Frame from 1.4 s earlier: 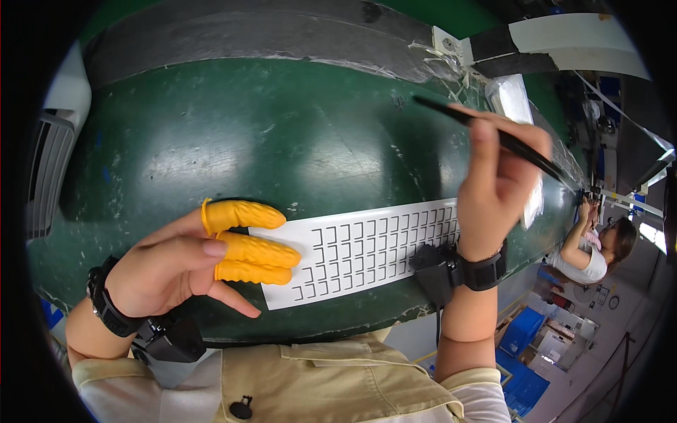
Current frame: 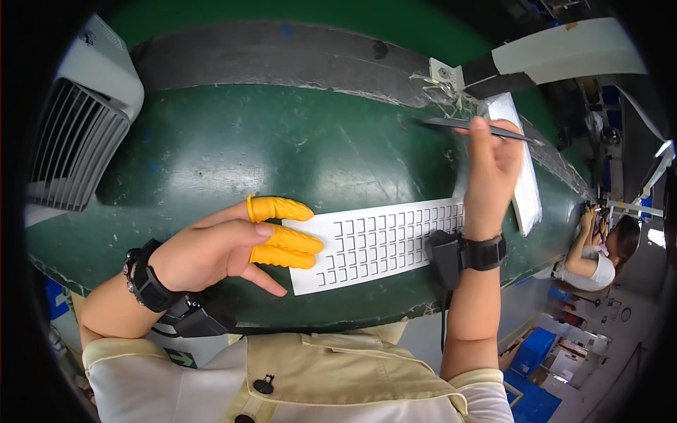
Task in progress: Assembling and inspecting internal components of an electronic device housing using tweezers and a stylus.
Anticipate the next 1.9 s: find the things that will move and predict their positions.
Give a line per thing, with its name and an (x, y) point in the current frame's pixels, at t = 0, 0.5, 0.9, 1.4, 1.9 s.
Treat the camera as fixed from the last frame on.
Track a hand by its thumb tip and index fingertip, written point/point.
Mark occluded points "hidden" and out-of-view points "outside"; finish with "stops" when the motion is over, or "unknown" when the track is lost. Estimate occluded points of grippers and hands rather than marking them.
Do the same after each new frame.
black tweezers: (478, 128) (463, 122) (463, 119) (458, 120) (476, 125)
left hand: (269, 228)/(307, 215) (268, 219)/(308, 211) stops
right hand: (472, 121)/(484, 120) (459, 116)/(473, 109) (451, 113)/(466, 104) (457, 114)/(469, 112) (459, 119)/(472, 108)

